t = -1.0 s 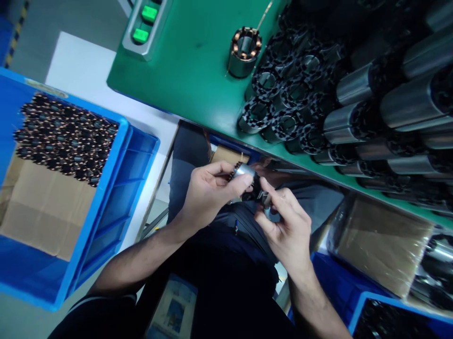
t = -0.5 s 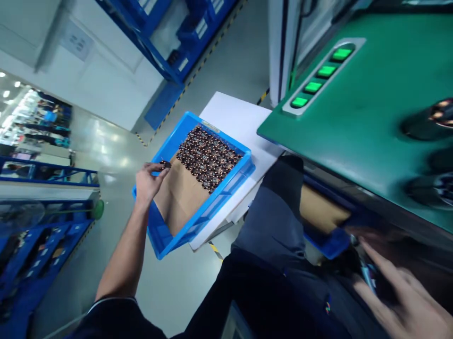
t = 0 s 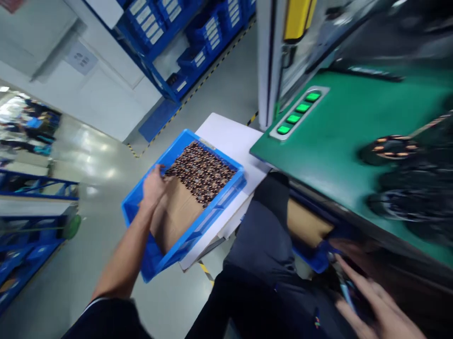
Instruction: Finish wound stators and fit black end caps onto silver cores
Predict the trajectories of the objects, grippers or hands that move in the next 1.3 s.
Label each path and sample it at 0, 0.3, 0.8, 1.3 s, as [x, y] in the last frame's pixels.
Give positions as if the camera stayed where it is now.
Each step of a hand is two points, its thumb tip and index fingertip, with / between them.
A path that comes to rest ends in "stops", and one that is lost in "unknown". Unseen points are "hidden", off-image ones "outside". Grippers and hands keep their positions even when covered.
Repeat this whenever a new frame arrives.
copper-wound stator: [389, 150] [389, 150] [379, 146] [364, 282]
blue-handled cutting pliers: [338, 292] [325, 288] [335, 305] outside
left hand: [177, 169]/[169, 165] [305, 159]/[313, 142] [385, 154]/[368, 147] [387, 298]/[363, 291]

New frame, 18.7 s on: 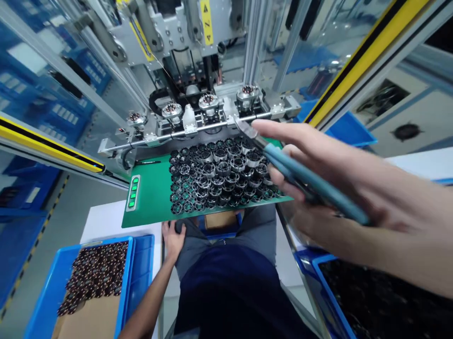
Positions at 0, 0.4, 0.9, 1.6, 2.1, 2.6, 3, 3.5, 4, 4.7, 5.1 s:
blue-handled cutting pliers: [294, 169] [232, 155] stops
copper-wound stator: [135, 117] [135, 117] [135, 117] [145, 119] [111, 89] [145, 186] stops
copper-wound stator: [171, 109] [171, 109] [171, 109] [175, 110] [158, 100] [160, 177] stops
copper-wound stator: [208, 100] [208, 100] [208, 100] [208, 100] [208, 100] [208, 100] [208, 100] [215, 104] [214, 102] [212, 99] [198, 63]
copper-wound stator: [248, 90] [248, 90] [248, 90] [248, 90] [248, 90] [248, 90] [248, 90] [246, 95] [248, 92] [270, 54] [225, 109]
left hand: [183, 223]/[177, 219] [194, 258]/[197, 242] [119, 135]/[122, 131] [149, 127]/[144, 123] [117, 105]/[120, 104] [142, 189]/[146, 188] [189, 106]/[189, 94] [217, 112]/[211, 106] [216, 112]/[211, 107] [216, 105]/[208, 106] [205, 79]/[199, 77]
right hand: [270, 214]/[248, 136] [227, 171]/[217, 145] [175, 111]/[171, 105] [176, 127]/[181, 123] [154, 112]/[163, 117] [158, 168]/[153, 166] [245, 86]/[245, 81] [245, 108]/[248, 102] [243, 103]/[251, 101] [258, 76]/[274, 75] unknown

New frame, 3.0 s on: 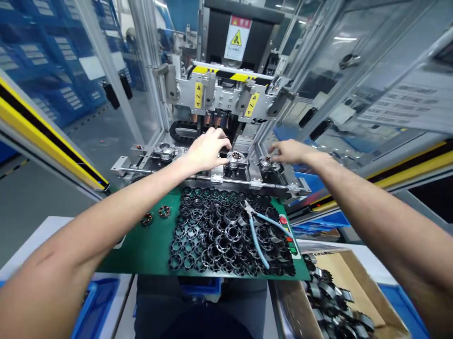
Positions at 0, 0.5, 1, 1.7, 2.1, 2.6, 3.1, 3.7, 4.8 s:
copper-wound stator: [236, 156] [238, 159] [239, 157] [239, 155] [242, 131] [134, 238] hidden hidden [140, 232]
copper-wound stator: [268, 161] [266, 162] [268, 160] [306, 156] [258, 179] [205, 205] [158, 227] stops
left hand: [225, 161]/[227, 150] [239, 167]/[234, 159] [239, 167]/[235, 160] [242, 162]/[233, 159] [246, 146]/[238, 139] [135, 242]/[134, 244] [206, 314]/[210, 309] [323, 307]/[323, 295] outside/[243, 334]
right hand: [271, 159]/[270, 154] [263, 171]/[266, 168] [264, 168]/[269, 168] [296, 168]/[308, 172] unknown

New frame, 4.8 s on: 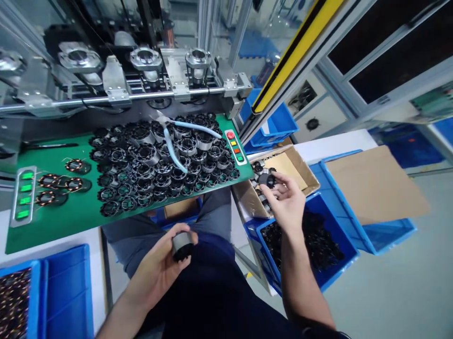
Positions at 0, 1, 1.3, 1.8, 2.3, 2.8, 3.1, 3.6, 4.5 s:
silver core with black end caps: [183, 246] [70, 222] [68, 219] [62, 220] [21, 180] [133, 34] [144, 46] [144, 44] hidden
silver core with black end caps: [267, 180] [250, 170] [249, 169] [252, 168] [254, 134] [201, 43] [202, 47] [197, 41] [196, 43]
left hand: [177, 235]/[187, 231] [74, 218]/[63, 211] [73, 221]/[57, 215] [70, 218]/[55, 209] [31, 185]/[16, 159] [143, 51]/[134, 33] [149, 51]/[139, 45] [145, 56]/[147, 41] [155, 76]/[149, 47]
right hand: [259, 184]/[269, 173] [240, 172]/[251, 165] [240, 171]/[253, 167] [245, 169]/[253, 163] [244, 139]/[249, 129] [196, 50]/[198, 39] [202, 61]/[197, 47] [191, 43]/[206, 51] outside

